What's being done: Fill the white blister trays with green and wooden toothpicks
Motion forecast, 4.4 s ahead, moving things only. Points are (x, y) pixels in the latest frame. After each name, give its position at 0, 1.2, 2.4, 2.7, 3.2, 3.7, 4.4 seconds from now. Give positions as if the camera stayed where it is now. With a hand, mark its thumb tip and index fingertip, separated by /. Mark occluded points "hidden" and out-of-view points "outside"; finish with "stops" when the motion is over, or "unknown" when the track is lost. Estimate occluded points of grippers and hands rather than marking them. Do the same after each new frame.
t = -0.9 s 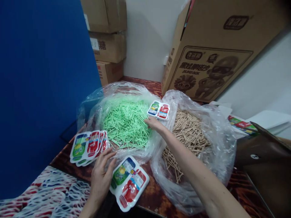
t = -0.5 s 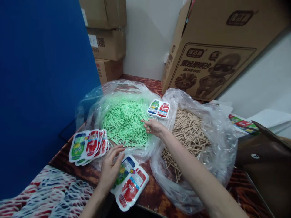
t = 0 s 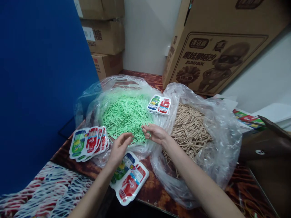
small bunch of green toothpicks: (145, 128) (148, 160) stops
white blister pack with green and red soda print: (129, 177) (130, 176) (128, 176) (127, 176) (127, 175) (128, 176) (122, 169)
left hand: (132, 138)/(133, 135) (122, 155)/(124, 156) (121, 161)/(123, 161) (120, 161)/(124, 158) (121, 159)/(121, 155) (120, 160)/(120, 162) (112, 157)/(113, 159)
right hand: (142, 127)/(142, 128) (145, 162)/(141, 163) (146, 161)/(143, 163) (146, 160)/(144, 161) (146, 161)/(144, 162) stops

